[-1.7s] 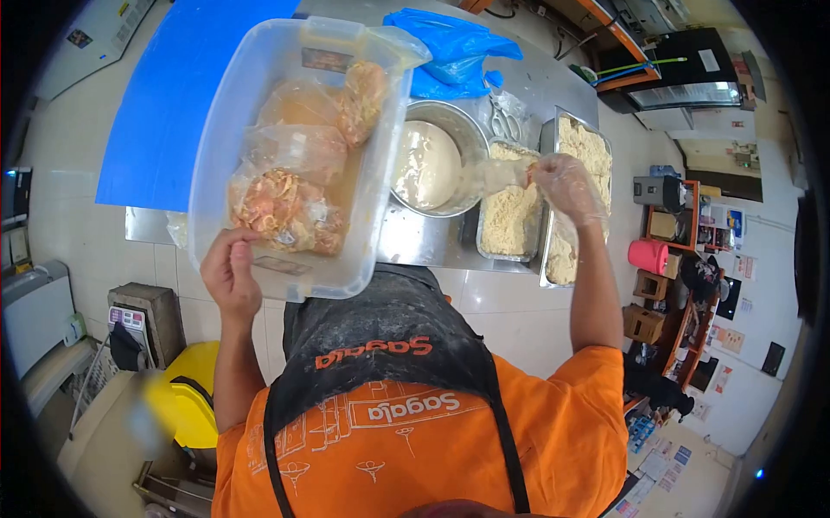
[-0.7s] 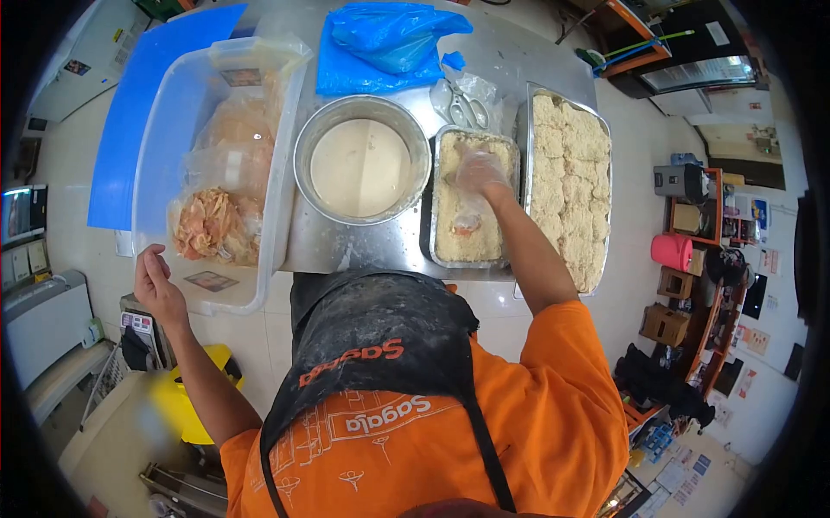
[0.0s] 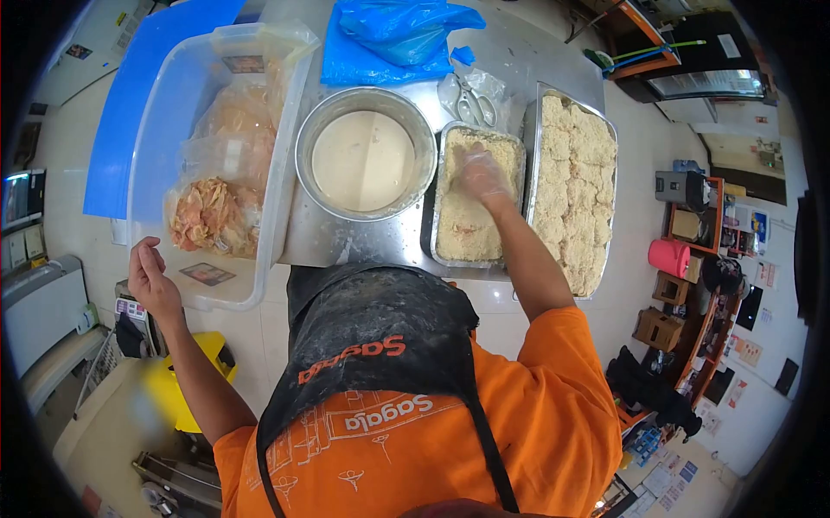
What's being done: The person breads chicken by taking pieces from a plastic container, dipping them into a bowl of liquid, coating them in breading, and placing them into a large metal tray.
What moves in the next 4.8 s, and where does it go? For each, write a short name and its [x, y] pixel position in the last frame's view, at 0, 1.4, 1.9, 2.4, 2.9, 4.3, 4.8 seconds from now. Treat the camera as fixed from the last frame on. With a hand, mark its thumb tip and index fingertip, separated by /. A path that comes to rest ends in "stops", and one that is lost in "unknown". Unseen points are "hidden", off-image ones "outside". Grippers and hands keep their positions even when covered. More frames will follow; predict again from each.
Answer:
chicken piece: [464, 218] [475, 198] [481, 198] [489, 200] [535, 213] hidden hidden
left hand: [141, 247]/[156, 239] [137, 249]/[154, 240] [137, 250]/[154, 240] [138, 248]/[154, 241] [138, 244]/[154, 239] [145, 248]/[162, 246] [140, 279]/[154, 273]
right hand: [452, 181]/[460, 150] [458, 174]/[474, 157] [468, 199]/[477, 175] [489, 211]/[497, 191] [533, 224]/[544, 205] [538, 181]/[539, 169] [193, 212]/[199, 207]

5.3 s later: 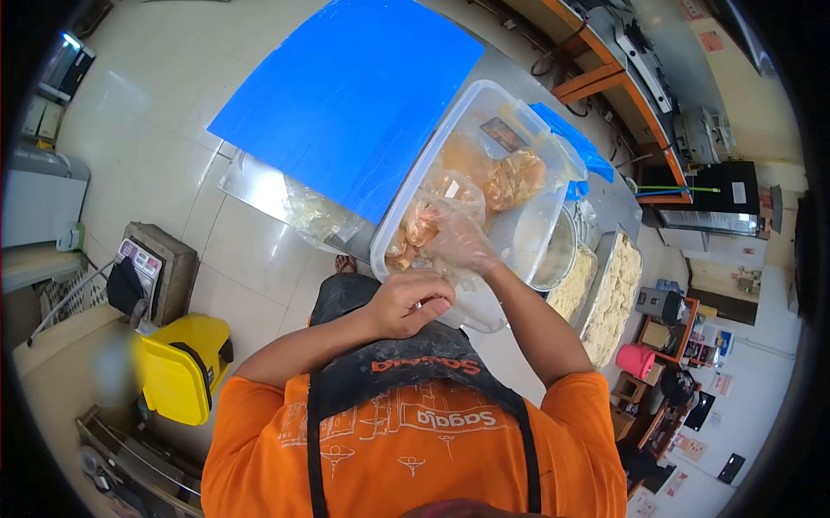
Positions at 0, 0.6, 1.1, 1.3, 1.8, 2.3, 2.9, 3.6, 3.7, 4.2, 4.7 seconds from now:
chicken piece: [423, 227] [471, 207] [455, 211] [460, 202] [452, 232] [577, 255] [520, 255] [523, 260] [509, 250] [534, 253] [555, 261]
left hand: [447, 303]/[446, 301] [447, 304]/[446, 301] [445, 305]/[445, 302] [445, 305]/[445, 303] [446, 307]/[446, 302] [445, 300]/[448, 295] [453, 282]/[454, 279] [456, 268]/[457, 267] [458, 268]/[459, 266] [463, 282]/[463, 280] [475, 281]/[475, 277]
right hand: [423, 240]/[422, 220] [469, 222]/[460, 200] [469, 204]/[456, 183] [466, 209]/[456, 192] [467, 233]/[462, 230] [608, 258]/[600, 248] [535, 252]/[529, 245] [553, 253]/[551, 253] [538, 245]/[538, 245] [553, 250]/[557, 251] [577, 263]/[576, 264]

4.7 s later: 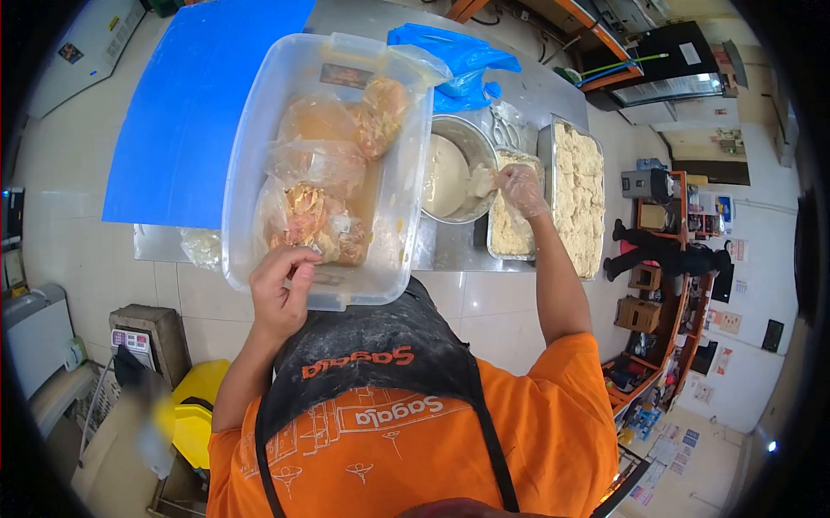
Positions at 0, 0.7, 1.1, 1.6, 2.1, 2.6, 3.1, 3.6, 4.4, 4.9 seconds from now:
chicken piece: [481, 181] [514, 207] [514, 207] [514, 207] [514, 207] [521, 199] [519, 212] [525, 205] [590, 231] hidden
left hand: [310, 262]/[313, 257] [281, 246]/[289, 239] [283, 239]/[289, 236] [281, 235]/[288, 234] [278, 238]/[285, 236] [272, 246]/[281, 240] [264, 244]/[275, 239] [272, 241]/[281, 238] [275, 238]/[284, 237] [272, 247]/[291, 245]
right hand: [499, 176]/[501, 177] [533, 235]/[536, 220] [510, 233]/[531, 218] [517, 229]/[525, 213] [520, 190]/[524, 182] [511, 172]/[521, 163] [520, 208]/[531, 202] [532, 210]/[530, 204] [599, 213]/[601, 210] [546, 172]/[543, 152]

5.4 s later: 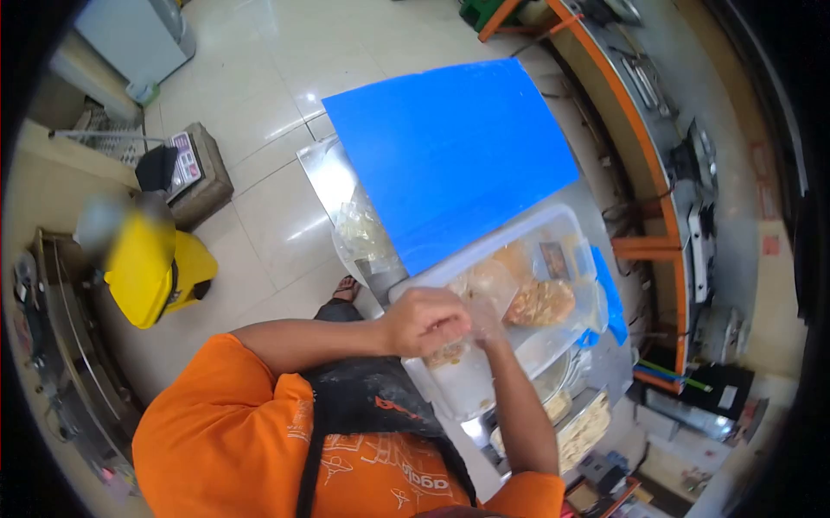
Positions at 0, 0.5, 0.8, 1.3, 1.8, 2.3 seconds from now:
left hand: [464, 327]/[461, 326] [455, 327]/[453, 330] [457, 317]/[453, 324] [456, 306]/[454, 318] stops
right hand: [456, 310]/[459, 309] [443, 319]/[451, 309] [435, 302]/[464, 279] [465, 311]/[480, 297] [417, 320]/[417, 323] [494, 351]/[497, 332]

